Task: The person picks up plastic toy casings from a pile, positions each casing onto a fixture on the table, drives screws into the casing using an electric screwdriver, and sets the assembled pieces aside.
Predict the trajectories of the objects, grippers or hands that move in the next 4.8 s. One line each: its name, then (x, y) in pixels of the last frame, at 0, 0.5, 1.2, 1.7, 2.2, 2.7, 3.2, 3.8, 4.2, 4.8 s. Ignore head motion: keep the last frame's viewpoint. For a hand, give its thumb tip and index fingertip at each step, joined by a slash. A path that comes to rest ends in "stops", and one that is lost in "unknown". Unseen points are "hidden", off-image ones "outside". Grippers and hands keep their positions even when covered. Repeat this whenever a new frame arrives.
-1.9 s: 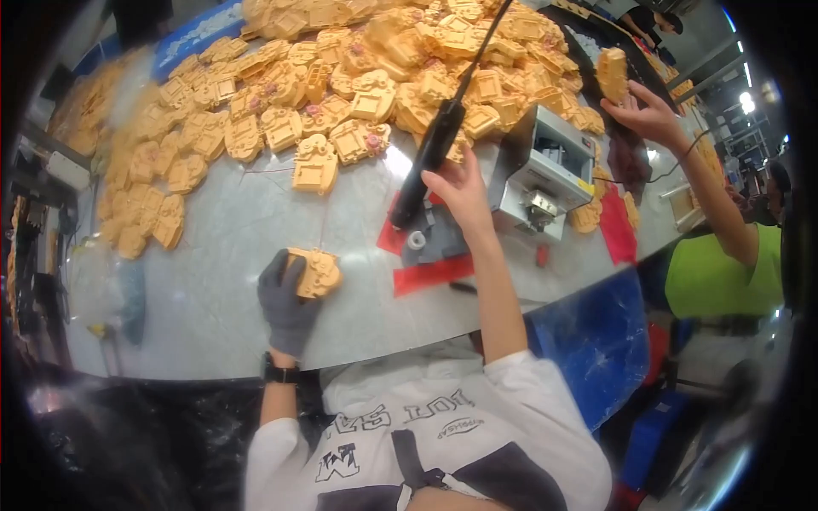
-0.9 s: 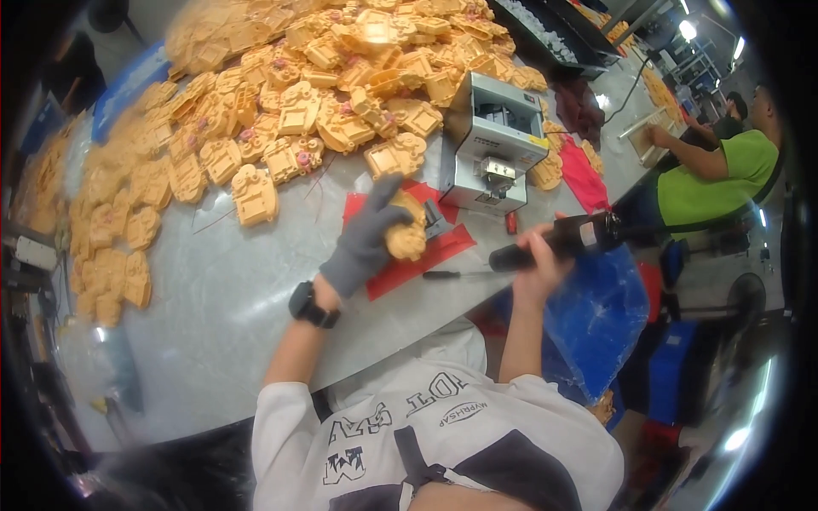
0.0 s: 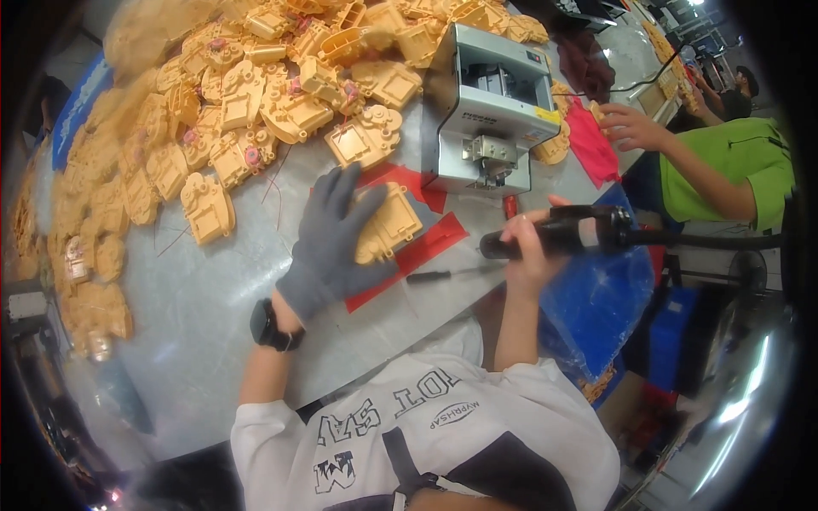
black electric screwdriver: (560, 235) (593, 133) (530, 206) (506, 185) (499, 191) (490, 181) (499, 196) (573, 228) (458, 270) (440, 254)
left hand: (376, 262)/(389, 195) (376, 263)/(350, 214) stops
right hand: (523, 220)/(552, 196) (544, 109)/(567, 86) (452, 211)/(481, 132) (429, 195)/(449, 130) (416, 200)/(443, 143) (413, 202)/(432, 141) (420, 209)/(439, 147) (547, 222)/(572, 150) (387, 266)/(406, 183) (380, 253)/(394, 176)

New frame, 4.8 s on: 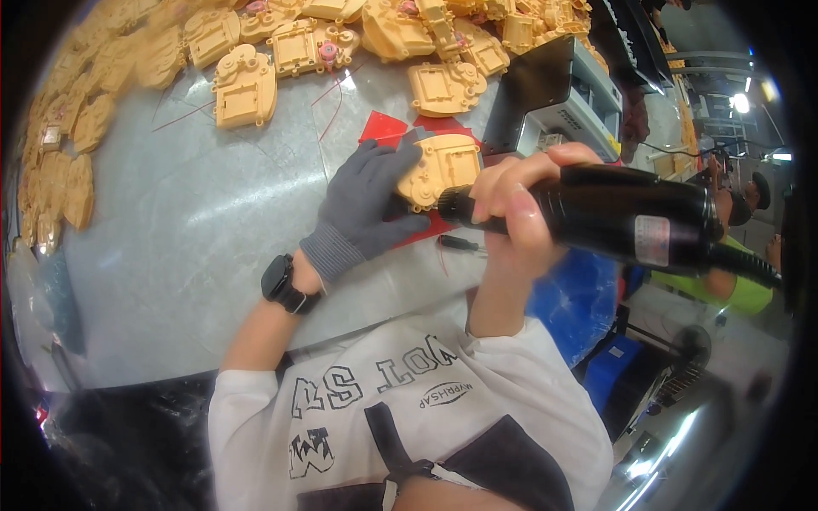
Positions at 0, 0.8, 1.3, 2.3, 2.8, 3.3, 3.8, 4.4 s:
black electric screwdriver: (588, 215) (567, 187) (564, 178) (549, 199) (634, 217) (652, 194) (616, 127) (568, 82)
left hand: (418, 217)/(420, 151) (418, 215)/(416, 150) (420, 216)/(417, 149) (419, 215)/(415, 152) (420, 211)/(421, 142) (421, 211)/(415, 145) (423, 206)/(414, 141) (422, 204)/(415, 135)
right hand: (510, 194)/(556, 133) (473, 181)/(514, 111) (470, 184)/(500, 115) (479, 214)/(505, 135) (581, 212)/(620, 144) (622, 173)/(643, 146) (547, 104)/(575, 49) (495, 74)/(519, 29)

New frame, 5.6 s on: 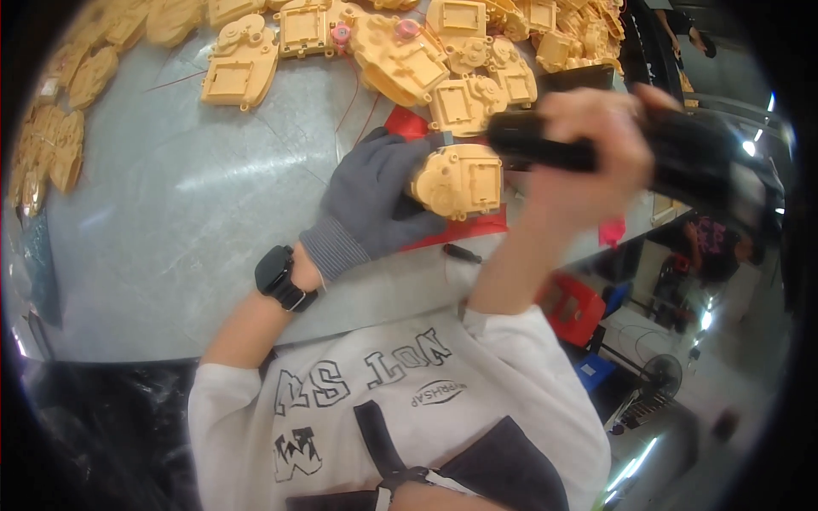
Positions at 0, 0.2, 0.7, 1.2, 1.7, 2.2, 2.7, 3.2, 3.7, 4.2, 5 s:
black electric screwdriver: (626, 151) (635, 164) (496, 59) (456, 59) (606, 173) (605, 173) (603, 166) (602, 160) (620, 126) (611, 117) (601, 113)
left hand: (428, 211)/(431, 138) (423, 211)/(399, 133) (411, 191)/(363, 113) (388, 173)/(341, 105) (404, 178)/(389, 154) (403, 176)/(403, 163) (404, 183)/(409, 161) (411, 185)/(414, 161) (420, 190)/(411, 146) (422, 191)/(411, 154) (423, 194)/(413, 155)
right hand: (621, 123)/(637, 79) (687, 161)/(713, 94) (416, 54)/(443, 30) (373, 70)/(407, 33) (570, 143)/(603, 77) (566, 140)/(600, 86) (567, 139)/(593, 80) (565, 134)/(591, 76) (566, 96)/(598, 61) (547, 90)/(577, 56) (520, 88)/(551, 53)

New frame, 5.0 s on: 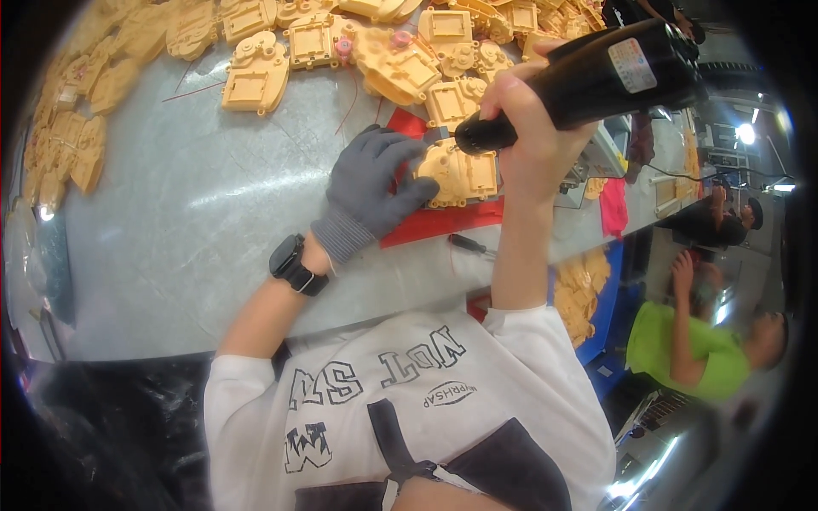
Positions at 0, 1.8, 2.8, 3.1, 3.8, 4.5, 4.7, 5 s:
black electric screwdriver: (575, 89) (624, 192) (607, 196) (632, 255) (603, 238) (602, 260) (601, 265) (609, 257)
yellow plastic toy casing: (456, 172) (460, 171) (461, 174) (394, 136) (160, 377) hidden hidden hidden
yellow plastic toy casing: (397, 65) (397, 65) (397, 65) (397, 65) (397, 65) (432, 43) (463, 170) (461, 171)
left hand: (430, 186)/(419, 151) (433, 189)/(429, 141) (446, 183)/(431, 131) (399, 127)/(412, 119) (162, 394)/(160, 372) (417, 78)/(422, 41) (460, 176)/(443, 137) (457, 160)/(456, 120)
right hand: (503, 76)/(527, 45) (589, 171)/(613, 125) (553, 173)/(588, 142) (641, 245)/(651, 216) (624, 224)/(609, 222) (615, 253)/(600, 249) (610, 260)/(612, 236) (617, 245)/(618, 221)

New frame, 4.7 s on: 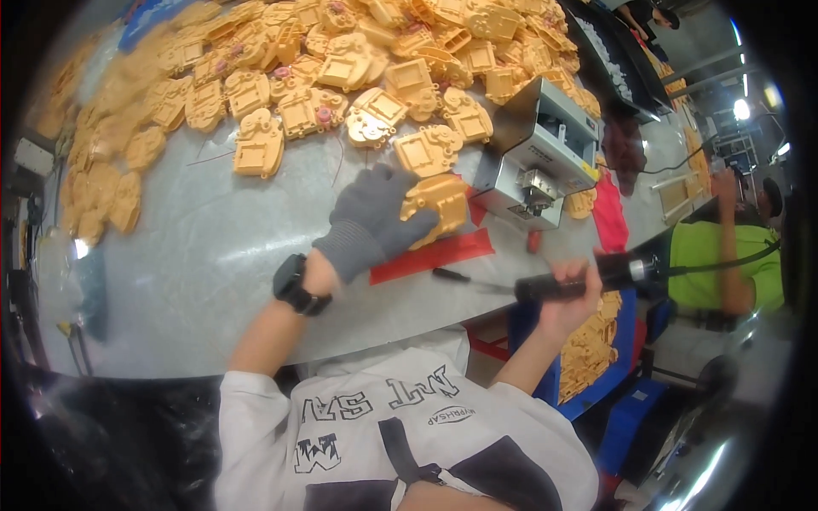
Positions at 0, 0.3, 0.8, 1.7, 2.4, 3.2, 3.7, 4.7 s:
black electric screwdriver: (588, 277) (591, 266) (614, 173) (560, 188) (551, 183) (564, 223) (523, 195) (508, 189)
left hand: (426, 213)/(411, 182) (425, 200)/(422, 164) (416, 211)/(411, 165) (409, 250)/(405, 196) (407, 252)/(405, 197) (406, 247)/(397, 193) (406, 250)/(404, 204) (406, 249)/(405, 205)
right hand: (595, 270)/(597, 246) (595, 252)/(597, 229) (598, 149)/(611, 142) (503, 184)/(522, 153) (494, 190)/(512, 152) (519, 222)/(538, 163) (444, 200)/(472, 157) (418, 200)/(440, 167)

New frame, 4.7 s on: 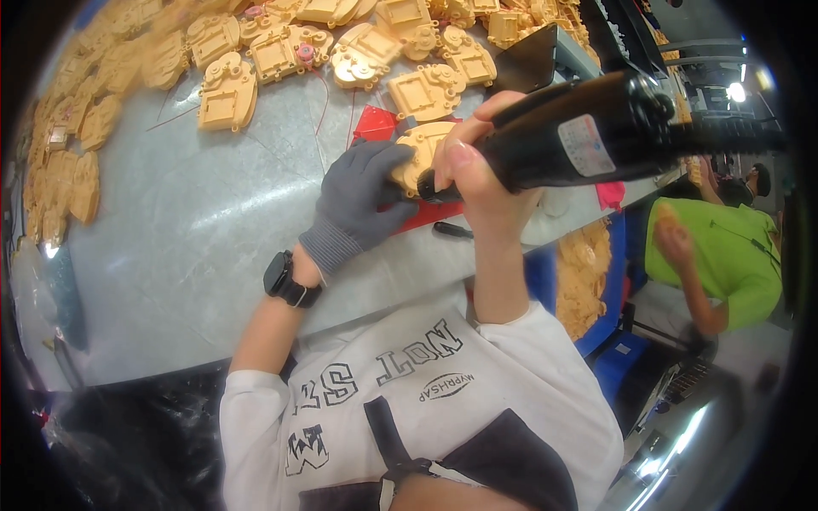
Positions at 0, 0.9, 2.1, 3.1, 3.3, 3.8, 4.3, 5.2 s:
black electric screwdriver: (550, 141) (636, 149) (545, 57) (586, 140) (612, 197) (615, 199) (612, 203) (618, 225)
yellow plastic toy casing: (427, 157) (436, 157) (433, 160) (431, 155) (441, 155) (441, 154) (439, 157) (150, 390)
left hand: (406, 202)/(407, 152) (404, 203)/(410, 151) (406, 200)/(406, 147) (406, 198)/(397, 144) (428, 168)/(412, 133) (432, 155)/(401, 117) (432, 152)/(407, 117) (147, 402)/(140, 377)
right hand: (440, 146)/(467, 109) (632, 118)/(645, 115) (467, 48)/(488, 26) (574, 110)/(582, 79) (645, 185)/(646, 156) (643, 186)/(643, 159) (640, 193)/(641, 169) (639, 216)/(643, 195)

